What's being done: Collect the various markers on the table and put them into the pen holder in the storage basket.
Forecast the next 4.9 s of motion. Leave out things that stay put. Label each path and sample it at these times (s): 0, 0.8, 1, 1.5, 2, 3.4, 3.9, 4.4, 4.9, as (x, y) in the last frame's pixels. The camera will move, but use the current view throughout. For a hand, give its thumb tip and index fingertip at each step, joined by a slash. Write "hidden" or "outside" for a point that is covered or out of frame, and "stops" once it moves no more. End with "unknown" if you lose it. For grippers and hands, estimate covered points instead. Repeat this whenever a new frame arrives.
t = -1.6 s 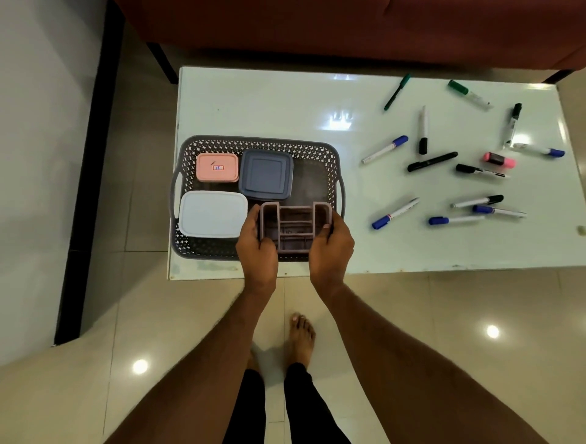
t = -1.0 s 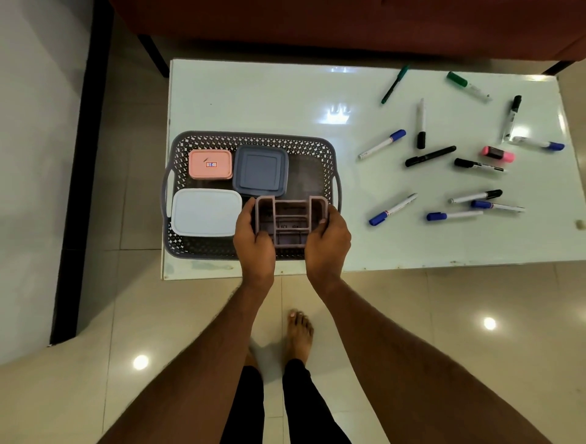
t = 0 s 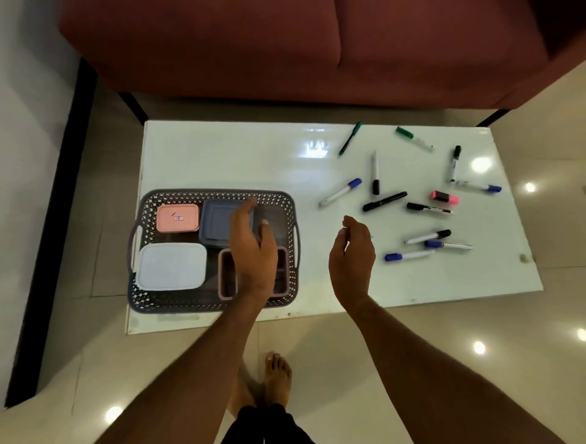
white marker with blue cap: (355, 251) (365, 244) (361, 244) (345, 218) (331, 197) (201, 251) (218, 265) (219, 264) (223, 264)
white marker with blue cap: (341, 192) (341, 192) (341, 192) (341, 192) (348, 191) (203, 244) (221, 256) (220, 249) (221, 250)
white marker with black cap: (428, 237) (428, 237) (424, 237) (403, 224) (379, 210) (308, 241) (288, 254) stops
all-black marker: (385, 201) (385, 201) (385, 201) (385, 201) (388, 205) (303, 236) (286, 247) stops
left hand: (262, 221)/(254, 201) (371, 246)/(359, 236) (366, 248)/(361, 242) (364, 210)/(358, 206) (344, 194)/(341, 183) (213, 241)/(200, 240) (232, 259)/(217, 244) (234, 251)/(215, 240) (337, 208)/(329, 197)
right hand: (348, 233)/(347, 220) (427, 252)/(412, 234) (431, 251)/(415, 241) (404, 220)/(400, 217) (392, 212)/(383, 208) (296, 240)/(299, 237) (280, 257)/(289, 235) (283, 246)/(296, 227) (406, 215)/(402, 205)

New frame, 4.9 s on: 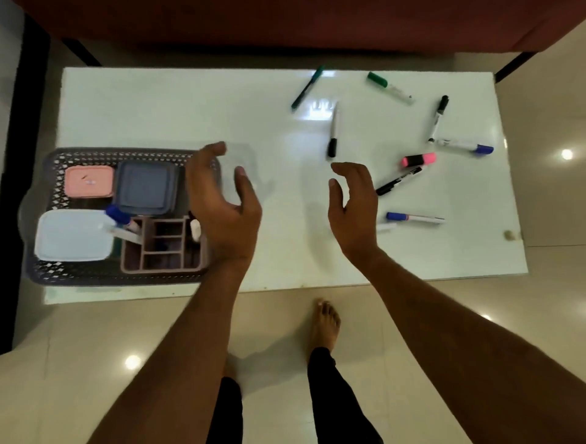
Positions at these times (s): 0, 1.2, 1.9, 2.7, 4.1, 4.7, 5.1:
white marker with blue cap: (385, 226) (339, 153) (342, 124) (123, 164) (93, 264) (80, 262) (98, 257)
white marker with black cap: (334, 130) (335, 124) (339, 124) (157, 149) (127, 241) (122, 237) hidden
blue-capped marker with red stripe: (415, 218) (406, 187) (383, 184) (252, 160) (197, 246) (193, 243) (190, 247)
black and white printed marker: (399, 180) (402, 180) (377, 173) (233, 165) (189, 238) (181, 236) (178, 239)
left hand: (231, 170)/(219, 155) (353, 154)/(343, 142) (339, 140)/(333, 132) (157, 157)/(154, 148) (120, 249)/(105, 233) (106, 243)/(92, 234) (126, 230)/(98, 213)
right hand: (340, 180)/(337, 168) (418, 194)/(399, 181) (401, 187)/(386, 180) (227, 162)/(233, 148) (176, 242)/(183, 229) (175, 237)/(180, 222) (192, 221)/(199, 205)

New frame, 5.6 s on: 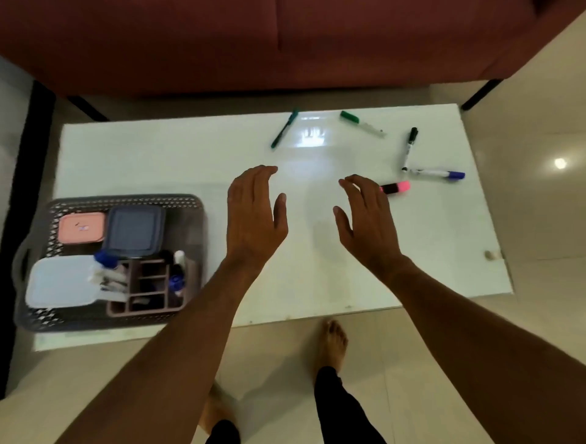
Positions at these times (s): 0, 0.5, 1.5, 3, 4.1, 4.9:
dark green pen: (285, 129) (285, 129) (298, 121) (343, 116) (70, 250) (86, 265)
white marker with green cap: (363, 124) (363, 124) (363, 124) (350, 111) (80, 253) (86, 259)
white marker with blue cap: (438, 173) (438, 173) (427, 158) (402, 115) (134, 209) (168, 239)
black and white printed marker: (409, 149) (409, 149) (409, 149) (398, 111) (111, 205) (146, 241)
left hand: (280, 195)/(270, 171) (350, 162)/(348, 144) (301, 135)/(295, 111) (351, 126)/(345, 123) (86, 252)/(94, 243) (100, 265)/(99, 253)
right hand: (343, 206)/(346, 183) (444, 190)/(435, 167) (439, 171)/(433, 159) (390, 126)/(396, 124) (113, 213)/(105, 196) (144, 255)/(152, 234)

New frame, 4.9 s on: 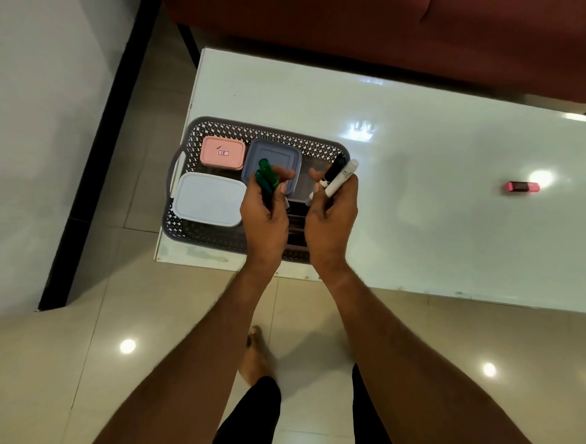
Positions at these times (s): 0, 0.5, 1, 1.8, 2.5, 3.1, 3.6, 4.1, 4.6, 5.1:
pink highlighter: (522, 187) (522, 187) (522, 187) (522, 187) (522, 187) (508, 190) (481, 191) (396, 166) (319, 194) (306, 220)
dark green pen: (264, 185) (272, 188) (281, 198) hidden hidden hidden hidden hidden hidden (278, 204)
white marker with green cap: (271, 178) (280, 186) (287, 192) stops
white marker with blue cap: (340, 179) (325, 192) (315, 200) (315, 205) stops
black and white printed marker: (331, 174) (316, 186) (310, 193) (307, 197) stops
left hand: (279, 188)/(281, 176) (288, 202)/(289, 183) (291, 204)/(293, 182) (280, 167)/(277, 146) (483, 155)/(488, 132) (500, 185)/(497, 165) (479, 183)/(473, 163) (393, 185)/(389, 153) (283, 209)/(276, 179) (272, 233)/(264, 203)
right hand: (322, 189)/(334, 169) (312, 197)/(319, 187) (307, 202)/(316, 177) (363, 174)/(367, 153) (535, 193)/(543, 169) (535, 203)/(527, 184) (507, 199)/(503, 187) (418, 177)/(418, 160) (317, 203)/(326, 177) (299, 235)/(307, 216)

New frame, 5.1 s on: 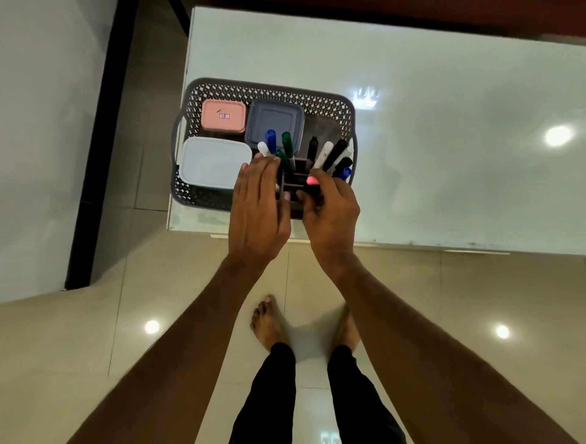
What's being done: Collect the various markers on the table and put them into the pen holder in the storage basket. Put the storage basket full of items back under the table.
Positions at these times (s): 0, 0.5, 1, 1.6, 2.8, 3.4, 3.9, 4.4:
gray storage basket: (264, 148) (264, 148) (264, 148) (264, 148) (267, 154) (268, 156) (270, 195) (270, 287)
pink highlighter: (313, 183) (306, 193) (299, 205) stops
left hand: (280, 191)/(270, 161) (283, 191)/(270, 159) (282, 191)/(269, 159) (254, 186)/(235, 154) (185, 153)/(189, 142) (182, 159)/(192, 150) unknown
right hand: (307, 193)/(314, 172) (305, 198)/(310, 181) (305, 200)/(310, 185) (359, 183)/(360, 178) (345, 179)/(342, 162) (345, 184)/(339, 165) (363, 225)/(353, 212) (353, 323)/(347, 306)

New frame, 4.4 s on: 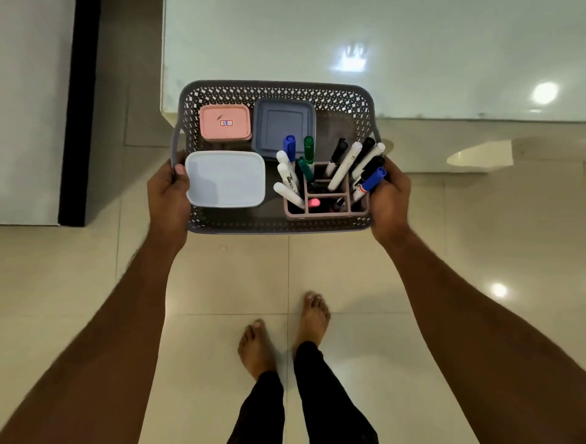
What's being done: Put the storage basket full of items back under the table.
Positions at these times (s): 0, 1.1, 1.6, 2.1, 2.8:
gray storage basket: (277, 157) (280, 191) (283, 151) (285, 136) (285, 128)
left hand: (182, 162)/(195, 153) (226, 188)/(238, 186) (232, 147)/(244, 148) (233, 127)/(243, 133) (233, 117)/(235, 115)
right hand: (368, 173)/(360, 156) (331, 193)/(326, 188) (330, 152)/(326, 148) (333, 134)/(326, 132) (339, 120)/(330, 123)

